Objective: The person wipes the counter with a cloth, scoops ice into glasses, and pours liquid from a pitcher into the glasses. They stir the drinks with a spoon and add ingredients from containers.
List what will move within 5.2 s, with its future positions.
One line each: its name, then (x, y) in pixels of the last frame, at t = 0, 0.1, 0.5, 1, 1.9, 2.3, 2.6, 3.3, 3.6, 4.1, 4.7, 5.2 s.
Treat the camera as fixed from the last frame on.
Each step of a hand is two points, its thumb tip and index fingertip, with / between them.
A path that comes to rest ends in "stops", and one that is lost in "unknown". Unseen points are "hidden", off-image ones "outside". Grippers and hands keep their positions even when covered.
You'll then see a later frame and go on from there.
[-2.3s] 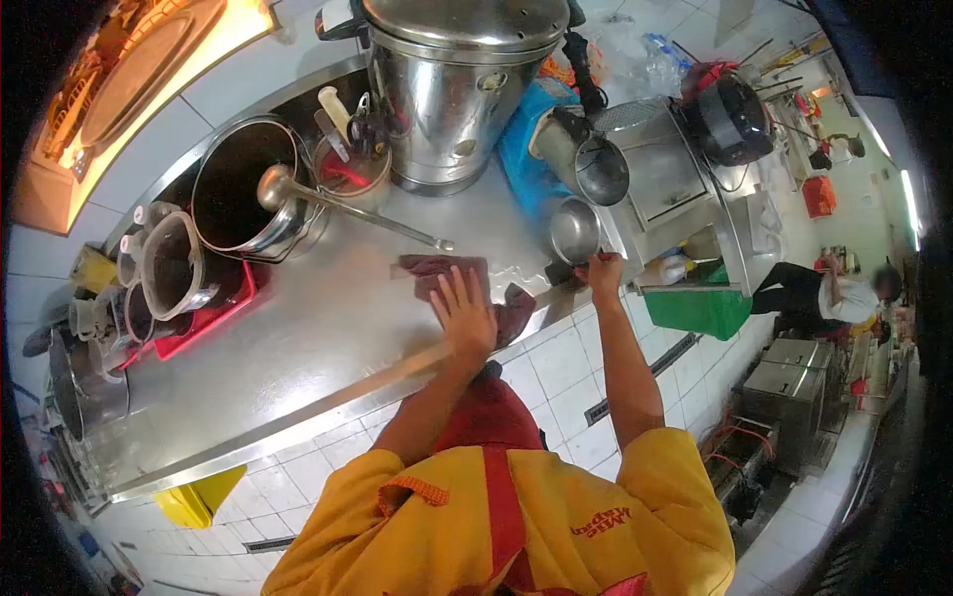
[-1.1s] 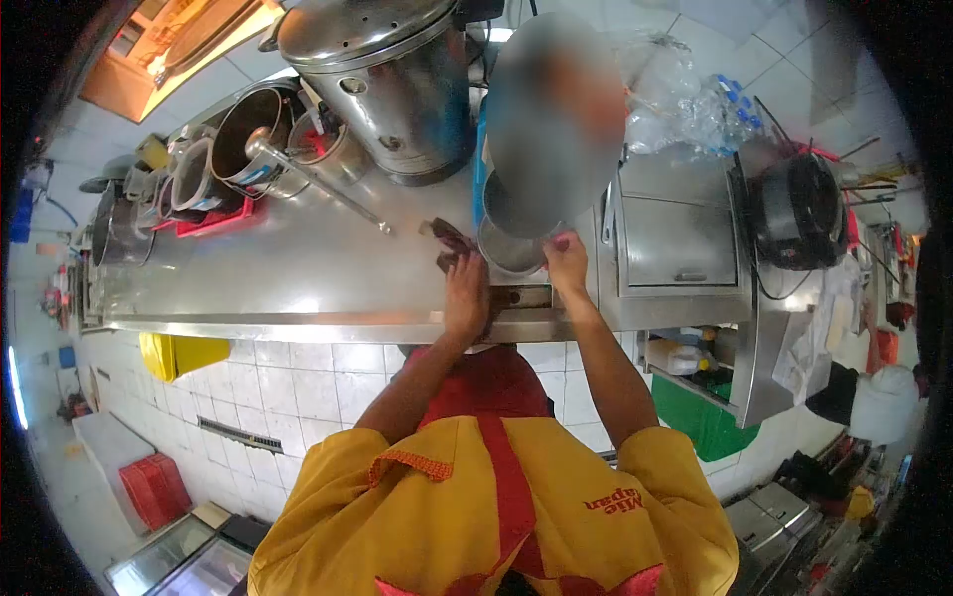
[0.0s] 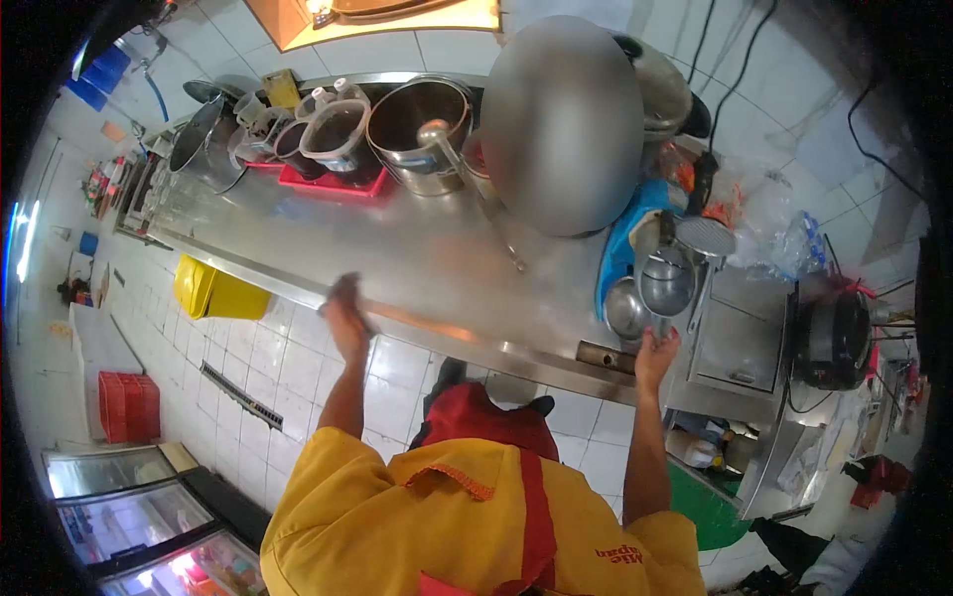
maroon cleaning cloth: (344, 291) (295, 279) (373, 217) (485, 306) (581, 398) (349, 411) (236, 465) (188, 453) hidden hidden hidden (175, 418)
left hand: (349, 300)/(352, 285) (308, 285)/(302, 274) (405, 221)/(397, 200) (472, 312)/(479, 307) (574, 454)/(590, 406) (308, 437)/(346, 416) (226, 470)/(230, 458) (188, 455)/(188, 455) (159, 427)/(157, 428) (146, 422)/(147, 422) (147, 418)/(148, 414) (174, 417)/(174, 414)
right hand: (650, 330)/(667, 326) (651, 342)/(671, 340) (620, 384)/(643, 390) (509, 377)/(546, 354) (579, 434)/(591, 417) (337, 436)/(336, 408) (255, 498)/(231, 481) (177, 456)/(171, 459) (146, 430)/(144, 430) (144, 418)/(145, 418) (147, 422)/(146, 419) (220, 398)/(230, 393)

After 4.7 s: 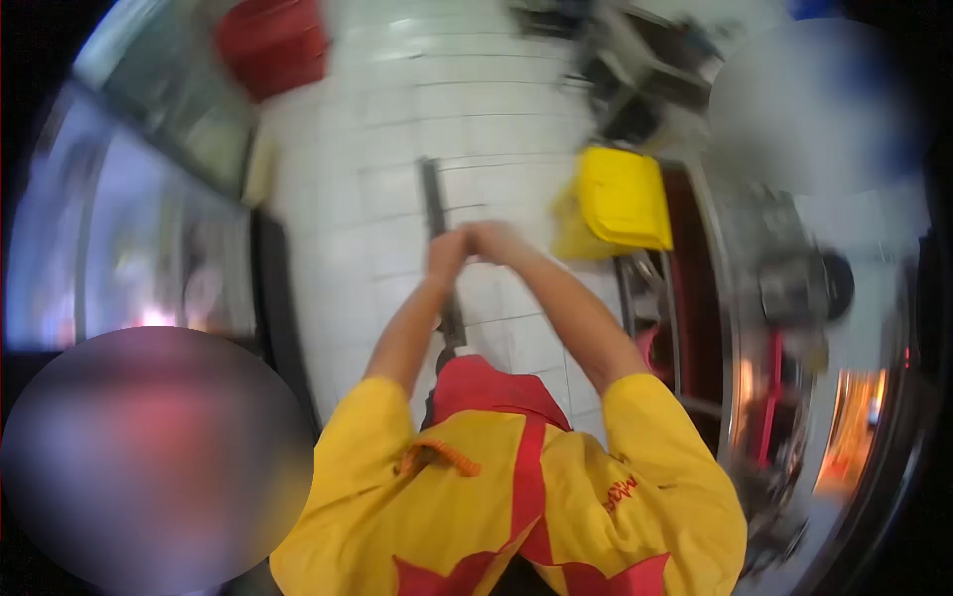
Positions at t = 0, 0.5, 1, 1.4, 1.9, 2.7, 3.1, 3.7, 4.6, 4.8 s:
maroon cleaning cloth: hidden (445, 266) (667, 471) (655, 555) outside (795, 542) stops
small wooden-handled ladle: hidden hidden hidden (790, 462) (790, 462) (790, 462) (790, 462) (794, 444) (791, 426) (795, 430)
left hand: (463, 241)/(467, 235) (480, 289)/(480, 280) (686, 492)/(689, 488) (714, 509)/(712, 511) (770, 476)/(764, 476) (815, 543)/(812, 545) (828, 522)/(822, 525) (837, 491)/(833, 496) (852, 475)/(848, 481) (846, 480)/(842, 486)
right hand: (464, 255)/(461, 241) (617, 423)/(619, 424) (695, 502)/(695, 497) (693, 564)/(689, 564) outside (817, 465)/(807, 464) (796, 427)/(793, 428) (813, 448)/(810, 451) (808, 430)/(800, 435) (812, 433)/(806, 437)

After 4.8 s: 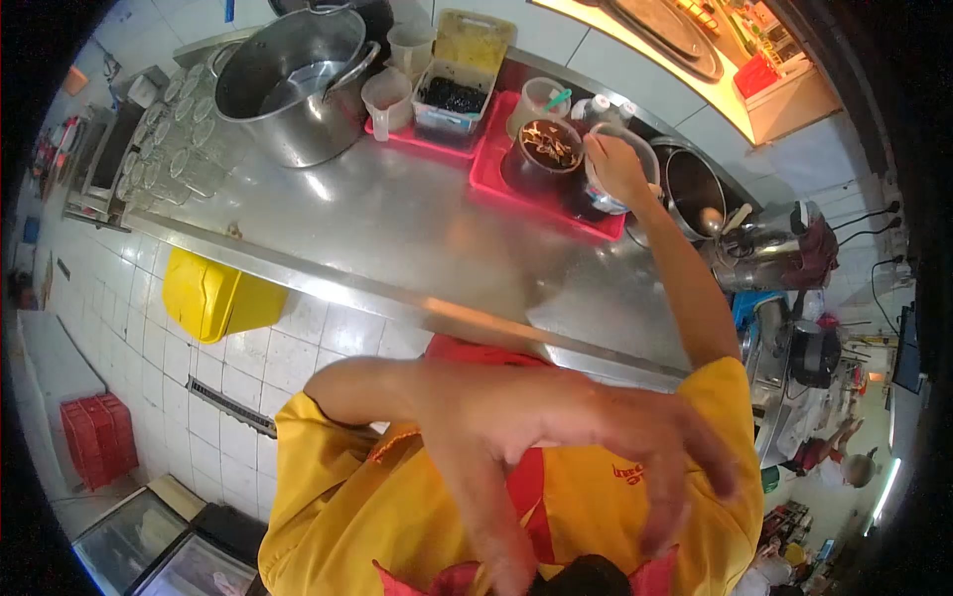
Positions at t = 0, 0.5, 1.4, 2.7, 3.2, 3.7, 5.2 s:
small wooden-handled ladle: (590, 143) (597, 149) (579, 143) (571, 160) (610, 151) (641, 135) hidden
left hand: outside/(607, 575) (537, 550)/(566, 537) (449, 560)/(520, 513) (370, 383)/(375, 394) (371, 380)/(377, 391) (363, 377)/(370, 387) (280, 364)/(282, 367)
right hand: (586, 138)/(593, 150) (634, 140)/(635, 153) (578, 132)/(570, 155) (578, 146)/(578, 162) (646, 134)/(638, 154) (668, 113)/(662, 138) (487, 357)/(467, 334)

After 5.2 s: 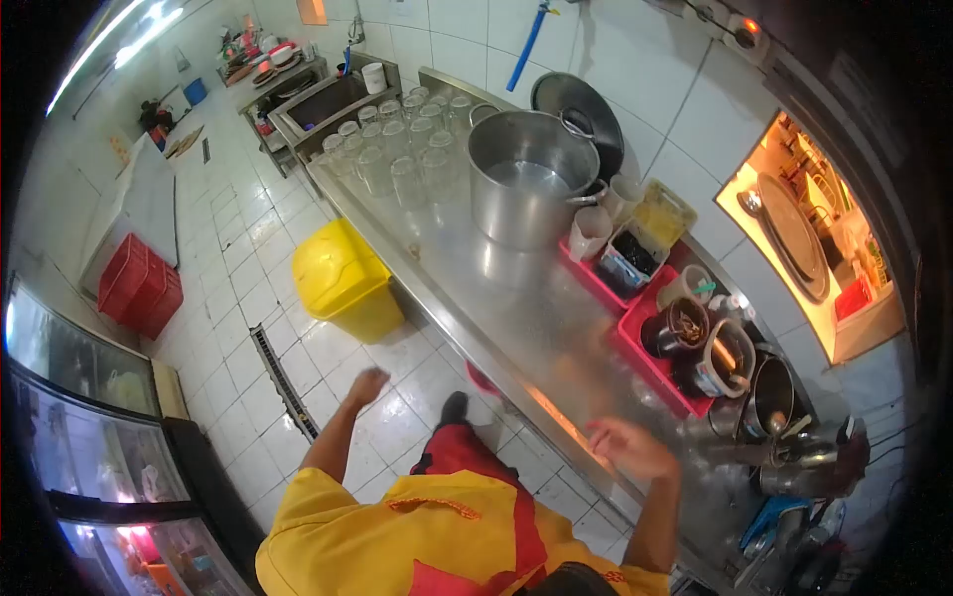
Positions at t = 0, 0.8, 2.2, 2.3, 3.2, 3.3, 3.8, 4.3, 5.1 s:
pair of glass mugs: (421, 176) (396, 131) (494, 229) (508, 249) (682, 412) (697, 443) (785, 554) (790, 558) outside
steel sliding ice bin lid: hidden hidden hidden hidden hidden hidden (799, 594) (779, 571) (782, 555)
left hand: (387, 376)/(383, 379) (402, 175)/(410, 163) (484, 308)/(495, 302) (507, 316)/(517, 310) (618, 425)/(623, 410) (634, 441)/(640, 429) (695, 502)/(694, 494) (730, 515)/(722, 514) outside
right hand: (600, 448)/(591, 427) (456, 247)/(463, 247) (468, 285)/(513, 278) (490, 285)/(535, 282) (625, 401)/(629, 403) (643, 415)/(644, 415) (738, 538)/(753, 529) (760, 587)/(755, 590) (748, 567)/(744, 566)

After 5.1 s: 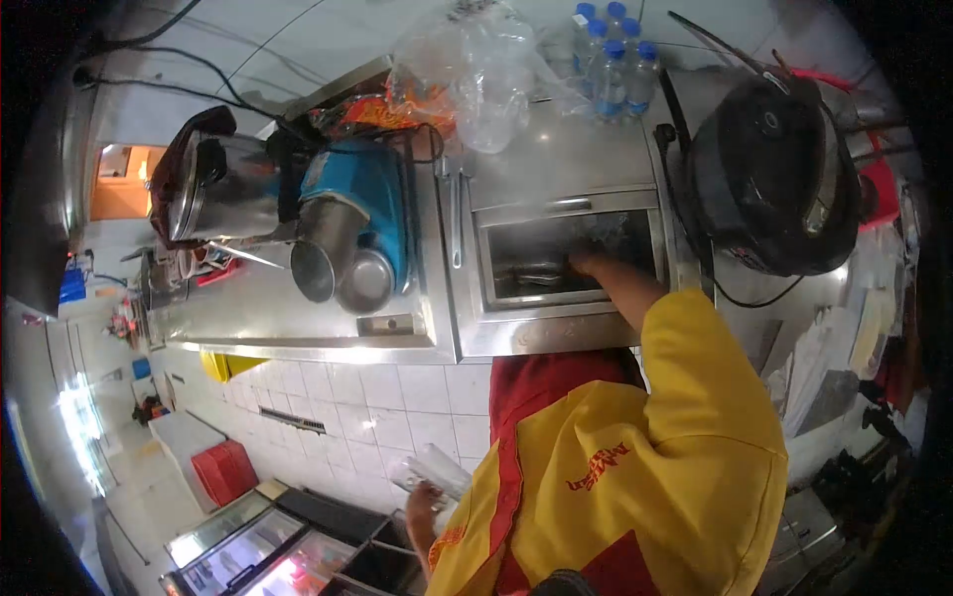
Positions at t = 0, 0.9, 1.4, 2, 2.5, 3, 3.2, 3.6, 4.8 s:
pair of glass mugs: (429, 475) (416, 466) (436, 348) (508, 306) (488, 298) (403, 338) (390, 360) (386, 373) (451, 306)
metal ice scoop: (533, 274) (554, 266) (556, 253) (594, 244) (581, 233) (557, 259) (567, 256) (565, 262) (550, 277)
left hand: (421, 487)/(431, 486) (423, 485)/(424, 492) (435, 386)/(421, 388) (508, 339)/(496, 330) (476, 345)/(465, 345) (409, 377)/(400, 388) (400, 393)/(392, 403) (397, 404)/(390, 412) (461, 330)/(443, 331)
right hand: (571, 258)/(576, 257) (584, 259)/(589, 268) (622, 257)/(623, 240) (677, 242)/(675, 222) (654, 255)/(656, 234) (614, 256)/(616, 252) (618, 254)/(619, 253) (594, 268)/(591, 260) (657, 247)/(653, 218)

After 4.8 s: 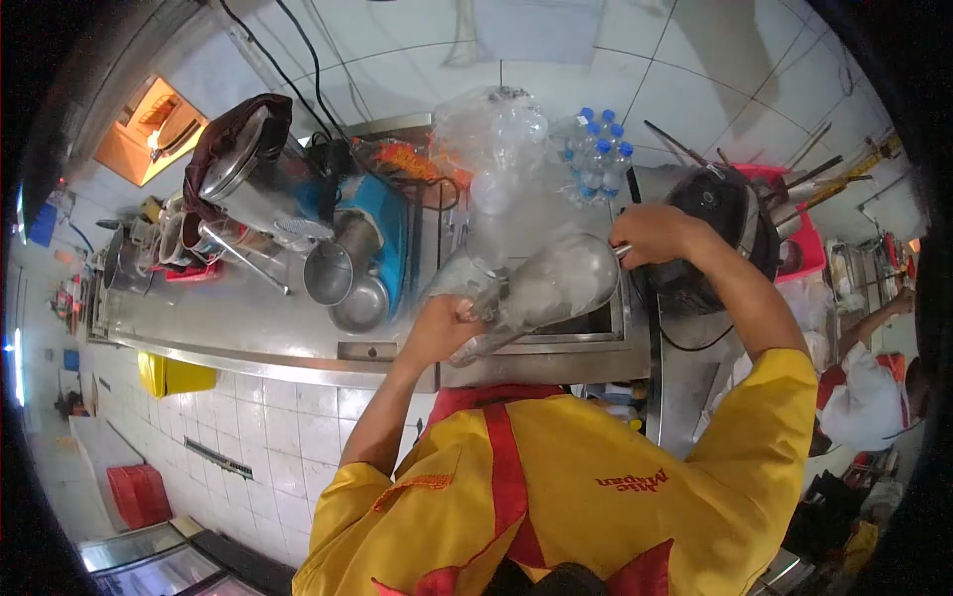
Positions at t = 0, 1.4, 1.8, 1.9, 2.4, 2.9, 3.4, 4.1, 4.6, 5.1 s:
small wooden-handled ladle: hidden hidden hidden hidden hidden hidden hidden hidden (163, 246) (148, 234)
pair of glass mugs: (475, 305) (495, 276) (510, 293) (511, 300) (497, 330) (338, 454) (241, 490) (131, 369) (134, 308) (140, 280)
steel sliding ice bin lid: hidden hidden hidden hidden hidden (514, 274) (515, 292) (164, 318) hidden hidden
metal ice scoop: (561, 280) (585, 272) (586, 246) (583, 251) (579, 254) (515, 324) hidden hidden hidden hidden
left hand: (481, 325)/(464, 327) (492, 309)/(478, 314) (503, 323)/(486, 325) (510, 329)/(492, 330) (489, 361)/(473, 373) (350, 470)/(355, 484) (244, 493)/(248, 504) (128, 376)/(134, 385) (136, 323)/(145, 321) (139, 294)/(148, 294)
right hand: (631, 266)/(627, 250) (644, 287)/(644, 271) (651, 261)/(651, 246) (651, 265)/(651, 247) (632, 270)/(632, 258) (535, 294)/(539, 269) (519, 318)/(541, 305) (150, 276)/(155, 269) (162, 242)/(166, 243) (145, 225)/(147, 231)

